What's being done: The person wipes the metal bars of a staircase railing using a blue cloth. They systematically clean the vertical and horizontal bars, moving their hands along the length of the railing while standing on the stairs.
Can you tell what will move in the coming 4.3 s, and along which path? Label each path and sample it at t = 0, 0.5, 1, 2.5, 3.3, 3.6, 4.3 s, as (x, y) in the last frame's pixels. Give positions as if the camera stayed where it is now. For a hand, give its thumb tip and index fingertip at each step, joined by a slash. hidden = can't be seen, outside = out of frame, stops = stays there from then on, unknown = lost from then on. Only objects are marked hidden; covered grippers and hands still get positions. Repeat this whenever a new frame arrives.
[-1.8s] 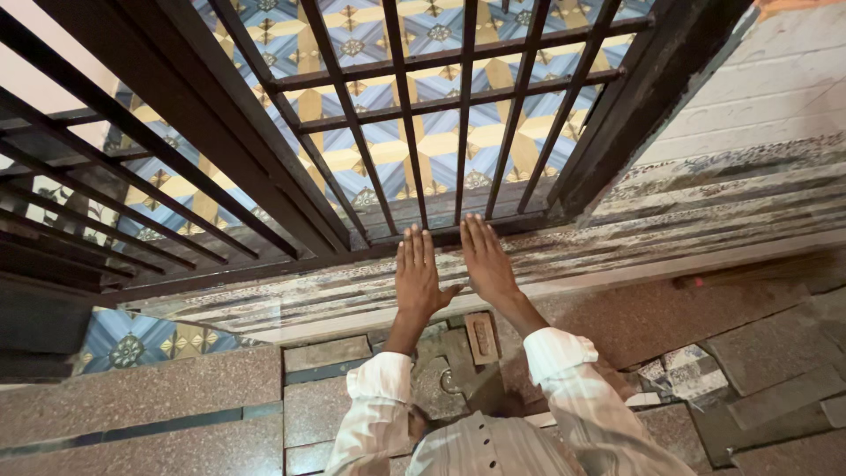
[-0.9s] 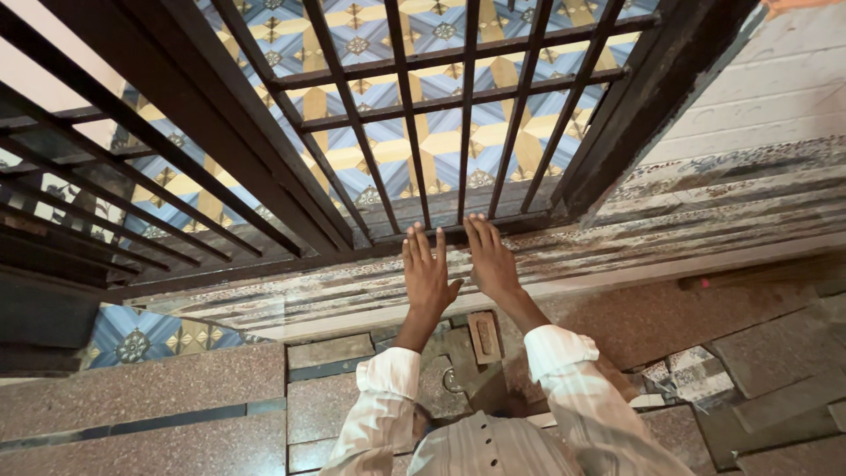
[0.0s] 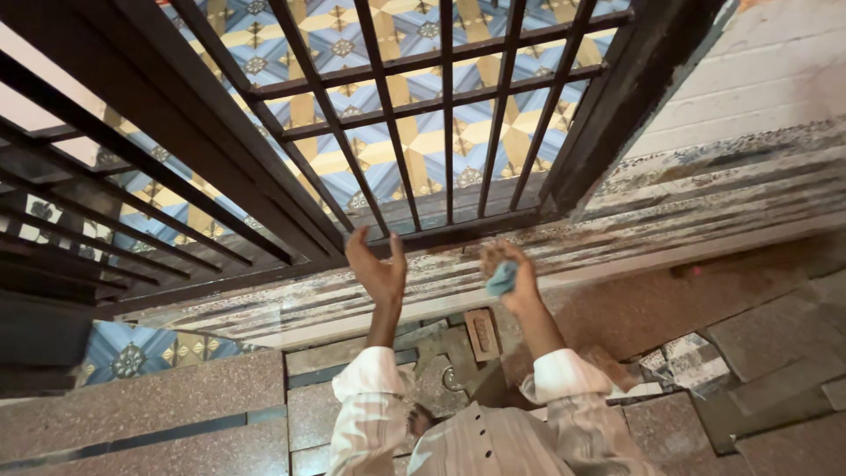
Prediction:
small blue cloth: (501, 278) (524, 272) (518, 259) (530, 98) (529, 104) (522, 131) (524, 104)
left hand: (393, 235)/(365, 227) (388, 192)/(393, 210) (375, 196)/(378, 197) (368, 189)/(375, 198) (371, 186)/(376, 200) stops
right hand: (514, 250)/(505, 246) (528, 241)/(509, 241) (525, 252)/(513, 241) (543, 117)/(551, 80) (529, 108)/(525, 103) (528, 134)/(513, 137) (525, 115)/(520, 102)

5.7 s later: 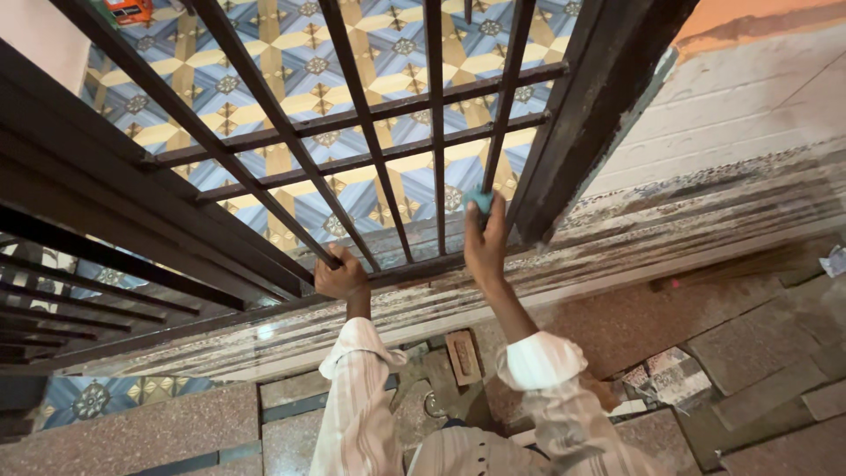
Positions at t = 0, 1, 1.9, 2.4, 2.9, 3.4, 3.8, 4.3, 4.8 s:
small blue cloth: (478, 200) (491, 161) (477, 221) (481, 193) (493, 160) (486, 192) (485, 192) (475, 228) (493, 163)
right hand: (471, 204)/(475, 191) (495, 154)/(488, 177) (478, 223)/(471, 229) (480, 186)/(471, 191) (483, 169)/(479, 172) (477, 193)/(473, 191) (477, 196)/(473, 197) (468, 229)/(469, 226) (477, 164)/(475, 166)

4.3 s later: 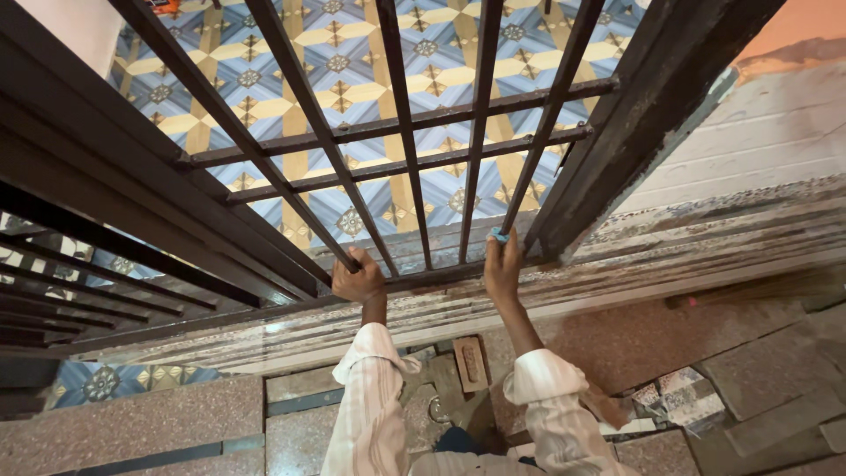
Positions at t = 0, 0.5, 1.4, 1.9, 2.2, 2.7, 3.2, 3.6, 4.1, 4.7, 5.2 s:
small blue cloth: (498, 235) (527, 172) (523, 183) (499, 242) (499, 243) (516, 190) (498, 249) (527, 179) (496, 244) (499, 245) (528, 180)
right hand: (491, 236)/(493, 233) (511, 172)/(508, 174) (507, 184)/(508, 196) (489, 234)/(491, 236) (479, 229)/(491, 229) (492, 169)/(504, 191) (480, 237)/(493, 252) (495, 169)/(517, 194) (481, 232)/(493, 249) (479, 233)/(494, 252) (495, 161)/(517, 187)

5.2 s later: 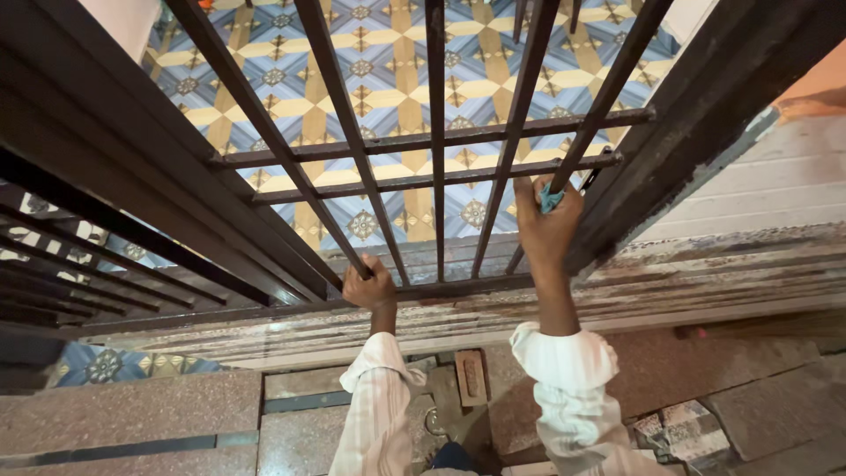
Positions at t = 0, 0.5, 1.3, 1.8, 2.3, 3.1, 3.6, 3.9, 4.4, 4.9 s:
small blue cloth: (549, 198) (529, 235) (546, 199) (549, 194) (549, 202) (546, 204) (545, 206) (543, 202) (531, 205) (509, 260)
left hand: (362, 253)/(369, 266) (362, 253)/(370, 264) (362, 252)/(370, 262) (363, 254)/(369, 261) (364, 251)/(369, 263) (377, 259)/(377, 270) (381, 259)/(377, 267) (381, 258)/(378, 270) (367, 252)/(371, 263) (369, 252)/(369, 261)
right hand: (517, 177)/(537, 204) (505, 218)/(521, 242) (515, 187)/(531, 212) (524, 171)/(535, 198) (524, 181)/(536, 206) (526, 182)/(533, 204) (527, 182)/(534, 205) (527, 179)/(533, 200) (512, 185)/(520, 200) (496, 251)/(504, 262)

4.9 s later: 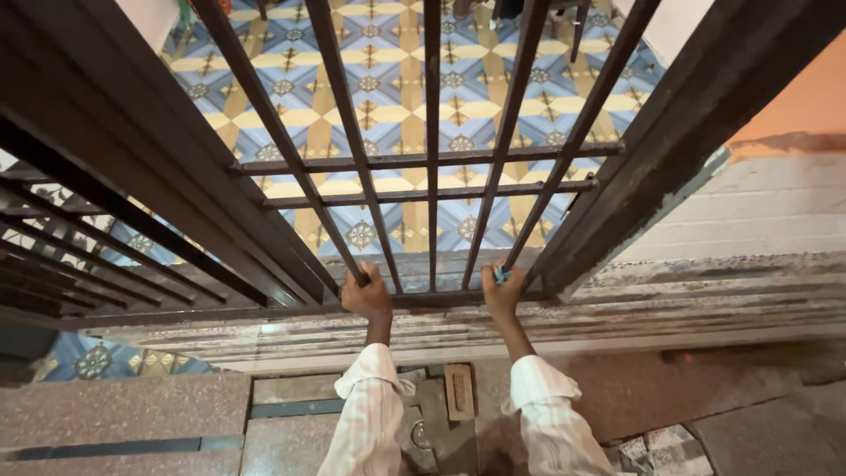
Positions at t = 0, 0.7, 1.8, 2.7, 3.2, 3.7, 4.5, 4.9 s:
small blue cloth: (500, 272) (529, 234) (527, 224) (519, 245) (502, 275) (514, 251) stops
left hand: (364, 260)/(363, 269) (368, 271)/(367, 283) (375, 281)/(368, 282) (397, 310)/(358, 288) (394, 310)/(356, 290) (390, 312)/(357, 290) (433, 447)/(432, 436) (405, 358)/(398, 341)
right hand: (487, 263)/(495, 274) (499, 219)/(521, 245) (500, 209)/(514, 227) (496, 235)/(506, 247) (479, 271)/(493, 273) (490, 238)/(507, 256) (495, 239)/(511, 256) (489, 241)/(505, 247)

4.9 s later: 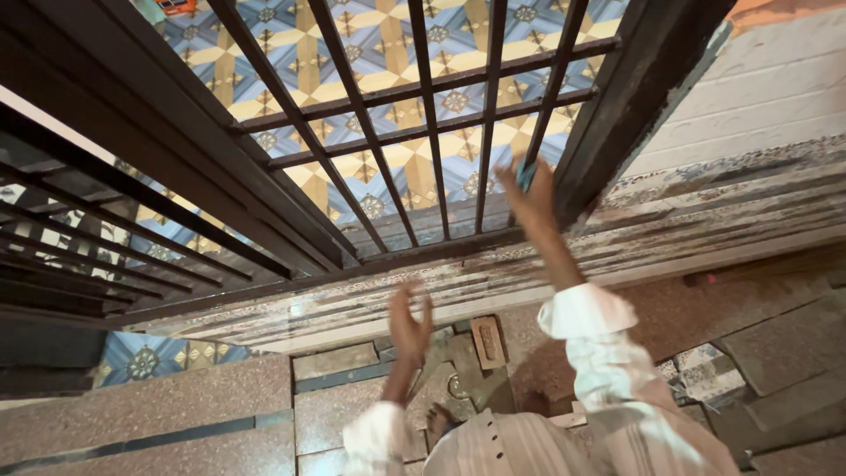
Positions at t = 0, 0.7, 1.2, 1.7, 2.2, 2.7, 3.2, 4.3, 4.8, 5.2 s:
small blue cloth: (525, 173) (522, 194) (517, 196) (541, 136) (520, 183) (514, 206) (534, 140) (514, 215) (504, 270) (444, 296)
left hand: (426, 297)/(418, 282) (383, 199)/(378, 203) (379, 222)/(379, 233) (382, 223)/(381, 234) (379, 222)/(377, 231) (378, 218)/(377, 228) (376, 222)/(376, 235) (382, 225)/(379, 232) (456, 302)/(407, 277) (427, 302)/(439, 297)
right hand: (497, 169)/(513, 174) (498, 185)/(513, 196) (493, 194)/(510, 201) (508, 132)/(531, 146) (493, 175)/(512, 188) (496, 195)/(510, 200) (503, 129)/(524, 148) (500, 210)/(504, 205) (512, 274)/(510, 257) (477, 291)/(477, 271)

